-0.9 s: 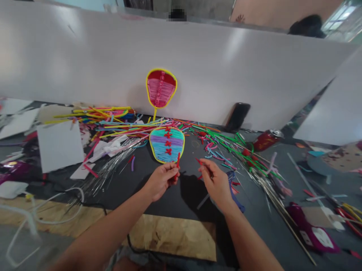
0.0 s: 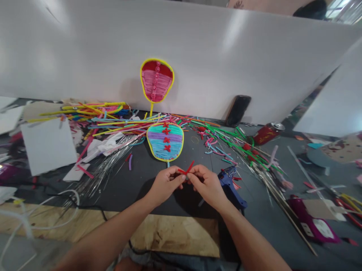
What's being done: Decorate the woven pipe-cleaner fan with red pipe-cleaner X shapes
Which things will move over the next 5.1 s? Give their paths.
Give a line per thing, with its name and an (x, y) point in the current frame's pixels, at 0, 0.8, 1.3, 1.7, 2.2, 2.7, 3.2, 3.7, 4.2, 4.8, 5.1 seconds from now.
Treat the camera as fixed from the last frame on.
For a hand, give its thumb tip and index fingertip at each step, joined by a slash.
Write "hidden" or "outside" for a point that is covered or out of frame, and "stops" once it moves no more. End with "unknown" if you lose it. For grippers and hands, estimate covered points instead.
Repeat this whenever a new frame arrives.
short red pipe-cleaner piece: (237, 178) (237, 178) (237, 178) (237, 178) (237, 178) (237, 178) (237, 178) (237, 178) (237, 178) (245, 170) (249, 165)
left hand: (188, 177)/(186, 178) (190, 180)/(185, 179) (190, 180)/(187, 180) (187, 174)/(185, 175) (184, 169)/(183, 172) (188, 174)/(185, 178) (186, 172)/(185, 176) (185, 173)/(185, 174) (182, 169)/(178, 170) (185, 172)/(183, 164) (185, 174)/(184, 168)
right hand: (189, 175)/(188, 176) (191, 177)/(184, 175) (189, 175)/(186, 178) (191, 172)/(188, 169) (189, 177)/(186, 174) (191, 175)/(189, 179) (189, 175)/(185, 171) (190, 174)/(185, 166) (193, 173)/(188, 176) (245, 179)/(242, 176) (244, 175)/(241, 177)

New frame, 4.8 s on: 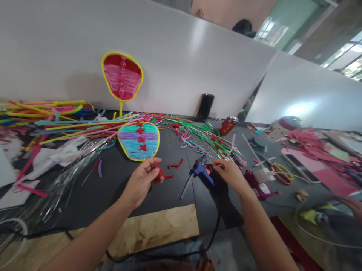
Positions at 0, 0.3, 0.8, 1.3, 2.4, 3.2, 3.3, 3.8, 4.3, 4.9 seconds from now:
red pipe-cleaner bundle: (160, 175) (161, 174) (161, 174) (159, 180) (161, 174) (163, 175) (164, 177) (165, 173) (167, 178) (169, 177)
short red pipe-cleaner piece: (213, 157) (215, 153) (219, 147) (168, 181) hidden hidden hidden hidden hidden hidden
left hand: (162, 169)/(160, 162) (162, 171)/(160, 166) (163, 169)/(162, 167) (164, 170)/(162, 166) (168, 174)/(166, 171) (169, 175)/(167, 178) (167, 173)/(168, 177) (167, 173)/(166, 174) (170, 180)/(166, 188) (171, 178)/(169, 187)
right hand: (215, 165)/(212, 164) (214, 163)/(212, 165) (225, 149)/(222, 151) (176, 181)/(178, 183) (174, 173)/(169, 174) (170, 175)/(166, 176) (172, 173)/(169, 177) (171, 175)/(168, 173) (171, 173)/(170, 178) (174, 170)/(173, 174)

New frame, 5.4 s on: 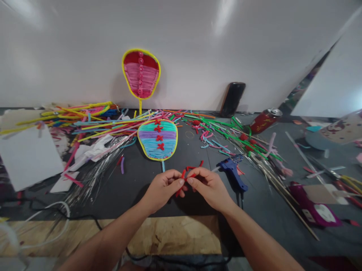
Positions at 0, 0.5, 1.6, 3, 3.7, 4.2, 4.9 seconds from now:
red pipe-cleaner bundle: (183, 181) (183, 182) (184, 185) (190, 171) (182, 178) (182, 179) (184, 180)
left hand: (187, 180)/(185, 184) (187, 180)/(184, 185) (187, 182)/(184, 189) (189, 190)/(189, 184) (185, 178)/(183, 183) (188, 182)/(184, 189) (189, 185)/(185, 191)
right hand: (187, 179)/(186, 180) (188, 179)/(185, 183) (188, 185)/(191, 189) (200, 169)/(199, 170) (190, 181)/(183, 179) (190, 184)/(188, 187) (189, 190)/(195, 190)

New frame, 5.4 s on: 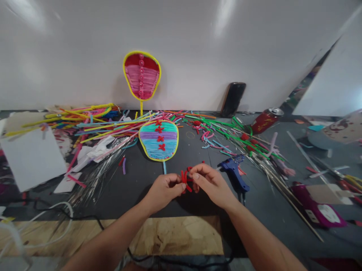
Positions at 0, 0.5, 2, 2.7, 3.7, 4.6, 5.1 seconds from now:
left hand: (188, 186)/(184, 191) (190, 190)/(186, 196) (189, 190)/(186, 196) (186, 185)/(184, 191) (182, 179)/(181, 186) stops
right hand: (192, 176)/(190, 177) (189, 180)/(187, 181) (188, 181)/(191, 187) (190, 179)/(185, 178) (186, 182)/(188, 188) (188, 182)/(192, 191) (188, 183)/(192, 190)

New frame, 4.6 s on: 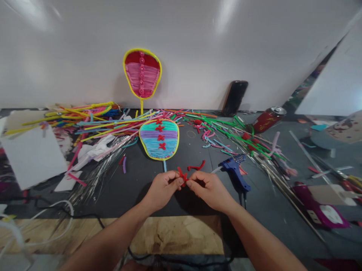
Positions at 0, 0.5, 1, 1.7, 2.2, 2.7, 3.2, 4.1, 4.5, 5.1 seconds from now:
red pipe-cleaner bundle: (184, 178) (185, 178) (187, 181) (186, 179) (186, 180) (186, 179) (185, 180) (191, 174) (185, 175) (184, 182)
left hand: (184, 179)/(183, 187) (184, 181)/(181, 189) (186, 185)/(183, 192) (188, 182)/(186, 187) (185, 181)/(184, 188) (186, 180)/(184, 187) (185, 180)/(183, 186) (191, 188)/(189, 175) (184, 176)/(183, 174) (185, 177)/(183, 182)
right hand: (188, 182)/(192, 190) (188, 182)/(192, 190) (189, 180)/(189, 185) (190, 178)/(187, 181) (189, 179)/(187, 184) (189, 179)/(185, 183) (189, 178)/(187, 184) (196, 168)/(197, 173) (190, 176)/(190, 179) (190, 185)/(185, 184)

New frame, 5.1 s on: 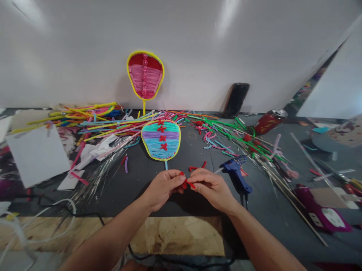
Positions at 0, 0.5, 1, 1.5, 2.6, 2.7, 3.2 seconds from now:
red pipe-cleaner bundle: (186, 182) (187, 184) (189, 186) (188, 184) (187, 175) stops
left hand: (187, 177)/(185, 182) (192, 183)/(187, 188) (193, 185)/(188, 189) (189, 183)/(186, 186) (190, 184)/(188, 178) (188, 179)/(187, 178) (186, 179)/(186, 180)
right hand: (192, 186)/(187, 184) (192, 187)/(192, 191) (190, 187)/(196, 190) (190, 187)/(192, 187) (193, 174)/(193, 179) (191, 177)/(190, 181) (191, 180)/(189, 184)

